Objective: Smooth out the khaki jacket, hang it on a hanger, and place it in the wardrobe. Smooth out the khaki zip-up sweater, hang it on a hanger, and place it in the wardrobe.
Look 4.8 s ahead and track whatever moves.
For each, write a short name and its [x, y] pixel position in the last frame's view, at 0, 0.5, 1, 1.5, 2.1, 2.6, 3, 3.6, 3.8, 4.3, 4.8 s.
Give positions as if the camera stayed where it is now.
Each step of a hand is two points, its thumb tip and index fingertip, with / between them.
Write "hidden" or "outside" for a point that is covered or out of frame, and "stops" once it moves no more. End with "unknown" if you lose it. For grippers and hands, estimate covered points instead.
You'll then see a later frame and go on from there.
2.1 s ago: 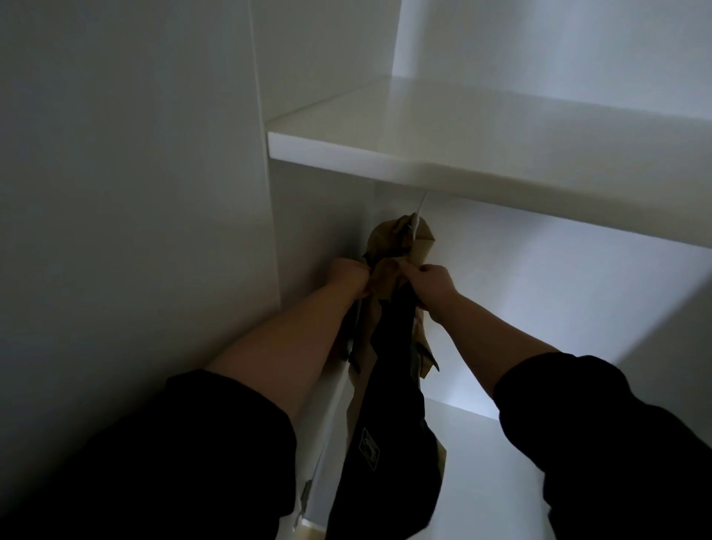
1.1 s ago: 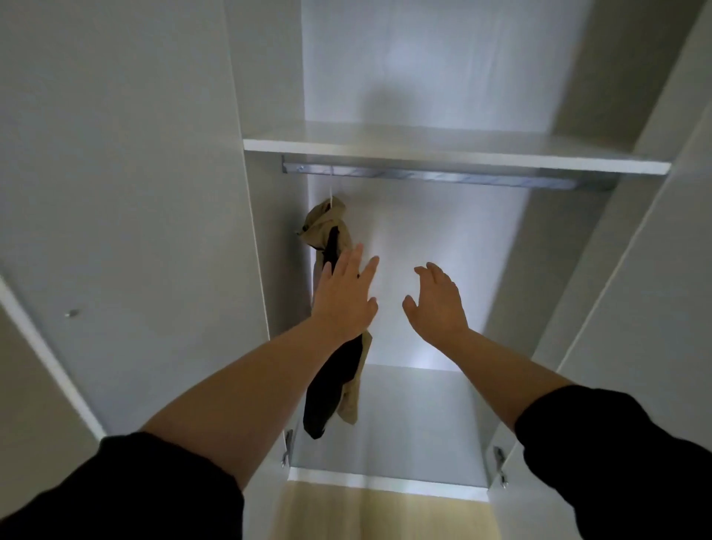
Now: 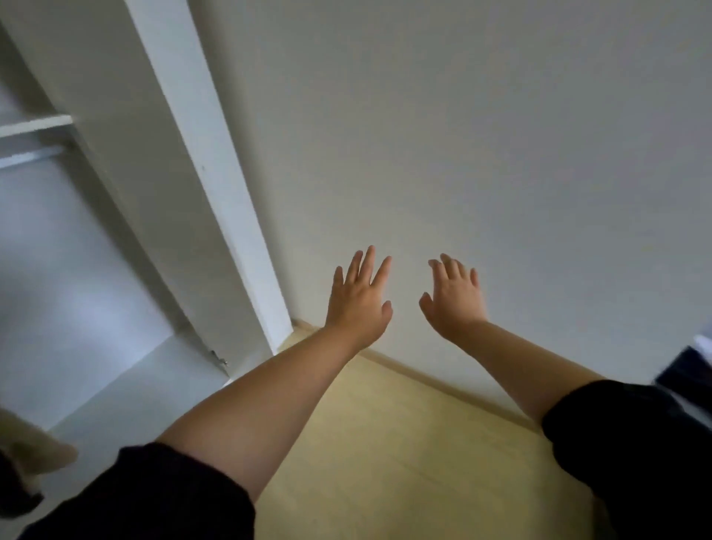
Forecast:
khaki zip-up hooded sweater: hidden outside outside outside outside outside outside outside outside [646, 400] outside
left hand: [387, 298]/[385, 254] [663, 326]/[672, 285] outside outside outside outside outside outside outside outside outside
right hand: [425, 292]/[432, 260] [706, 336]/outside outside outside outside outside outside outside outside outside outside

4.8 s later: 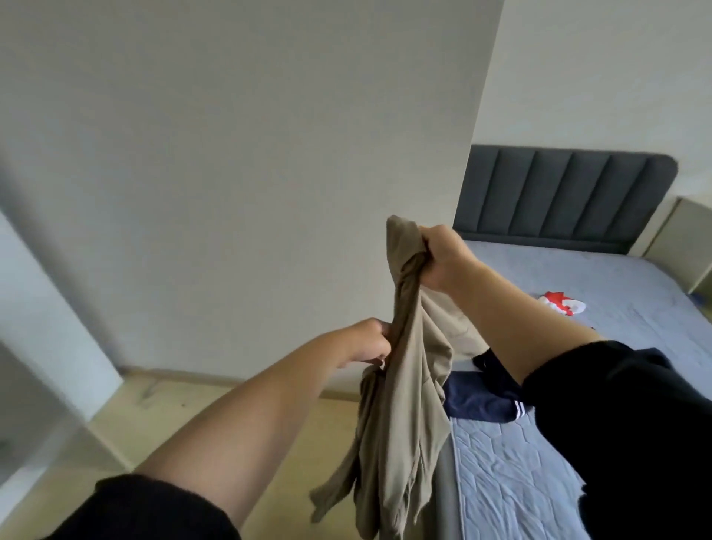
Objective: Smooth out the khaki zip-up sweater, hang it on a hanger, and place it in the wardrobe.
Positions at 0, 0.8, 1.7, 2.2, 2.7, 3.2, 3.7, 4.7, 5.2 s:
khaki zip-up hooded sweater: [406, 390] outside outside outside outside outside outside outside outside
left hand: [377, 352]/[400, 352] [355, 466]/[340, 473] [703, 452]/[674, 494] outside [674, 506]/[693, 514] outside [661, 477]/[708, 504] outside outside
right hand: [408, 241]/[406, 231] [458, 325]/[433, 316] outside outside outside outside outside outside outside

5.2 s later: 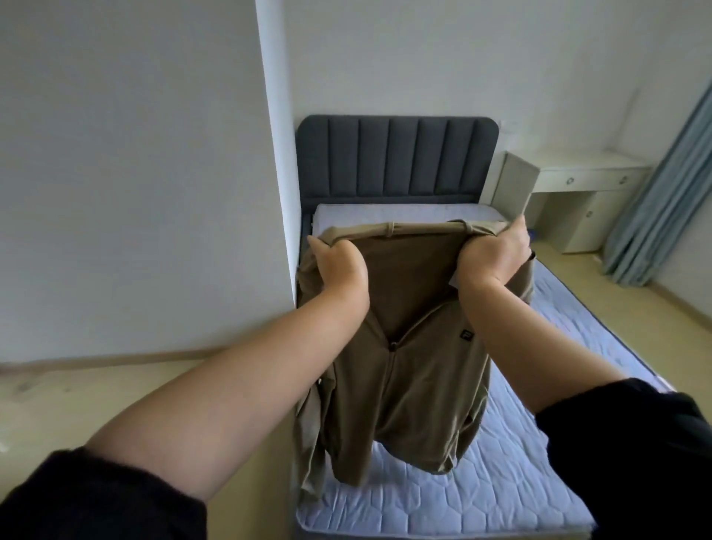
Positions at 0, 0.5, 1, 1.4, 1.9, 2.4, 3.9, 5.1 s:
khaki zip-up hooded sweater: [398, 356] [425, 397] [406, 391] [392, 417] [395, 428] [399, 431] [396, 435] [398, 438]
left hand: [335, 252]/[308, 237] [375, 330]/[378, 329] [385, 351]/[363, 331] [398, 432]/[395, 411] [414, 442]/[407, 424] [445, 459]/[436, 441] [352, 476]/[339, 459] [410, 498]/[406, 484]
right hand: [504, 255]/[525, 219] [452, 320]/[447, 318] [420, 348]/[427, 331] [423, 437]/[425, 419] [443, 434]/[458, 422] [508, 404]/[522, 392] [408, 524]/[390, 477] [438, 459]/[440, 459]

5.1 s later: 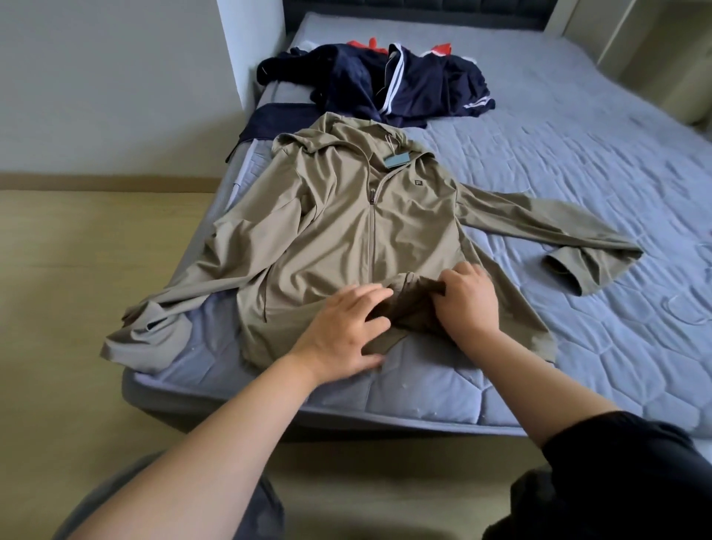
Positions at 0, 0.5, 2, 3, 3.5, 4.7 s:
left hand: [382, 352]/[376, 327] [362, 311]/[357, 317] [361, 303]/[349, 310] [311, 316]/[300, 273] [208, 346]/[222, 331] [359, 385]/[376, 345]
right hand: [447, 295]/[451, 296] [412, 341]/[418, 320] [490, 350]/[483, 341] [488, 333]/[485, 293] [494, 334]/[487, 329] [532, 343]/[523, 339]

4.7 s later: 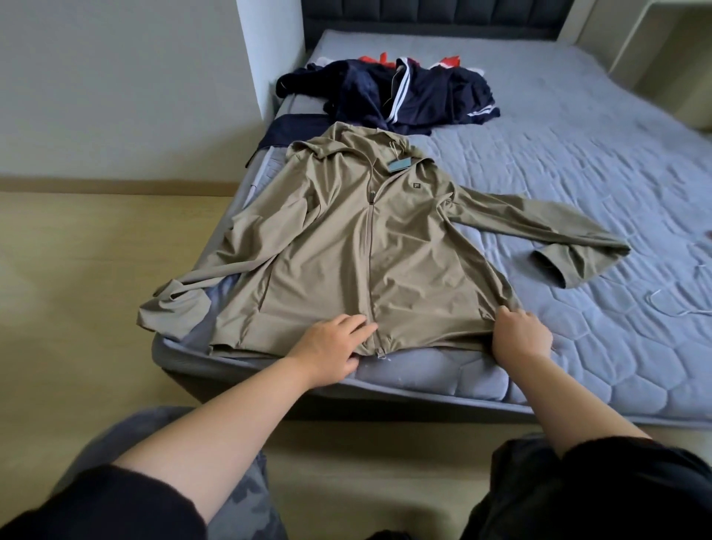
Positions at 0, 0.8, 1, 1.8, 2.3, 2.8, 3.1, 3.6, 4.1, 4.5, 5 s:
white wire hanger: [686, 305] [686, 305] [686, 305] [686, 305] [686, 305] [686, 305] [686, 305] outside [645, 220] [602, 228] [593, 233]
left hand: [351, 359]/[368, 325] [316, 282]/[319, 278] [214, 256]/[236, 264] [214, 238]/[217, 230] [323, 271]/[310, 246] [458, 302]/[447, 277] [509, 309]/[499, 279] [514, 313]/[524, 286] [483, 274]/[474, 254] [497, 286]/[489, 260] [498, 289]/[488, 265]
right hand: [512, 328]/[505, 325] [378, 298]/[381, 284] [326, 288]/[340, 265] [287, 308]/[313, 264] [379, 286]/[390, 264] [498, 302]/[510, 292] [578, 295]/[582, 294] [651, 302]/[639, 298] [569, 268]/[554, 257] [588, 274]/[595, 256] [586, 267]/[580, 268]

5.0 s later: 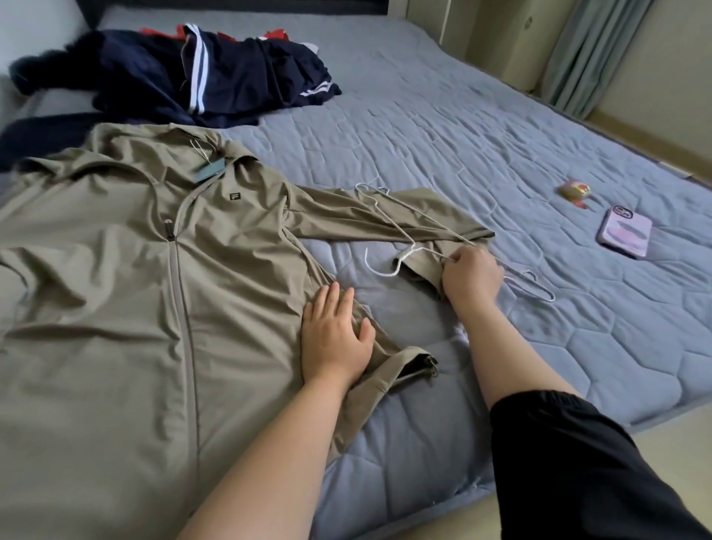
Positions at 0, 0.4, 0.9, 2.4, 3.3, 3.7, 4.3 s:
khaki zip-up hooded sweater: [178, 301] [178, 301] [178, 301] [187, 296] [77, 311] [15, 305] outside
white wire hanger: [445, 239] [377, 210] [119, 210] [219, 245] outside outside hidden
left hand: [364, 321]/[347, 286] [317, 317]/[320, 286] [42, 227]/[45, 228] [56, 198]/[42, 199] outside outside outside
right hand: [457, 261]/[451, 262] [400, 198]/[406, 213] [232, 189]/[240, 208] [270, 237]/[278, 243] [144, 157]/[124, 167] [32, 51]/outside outside

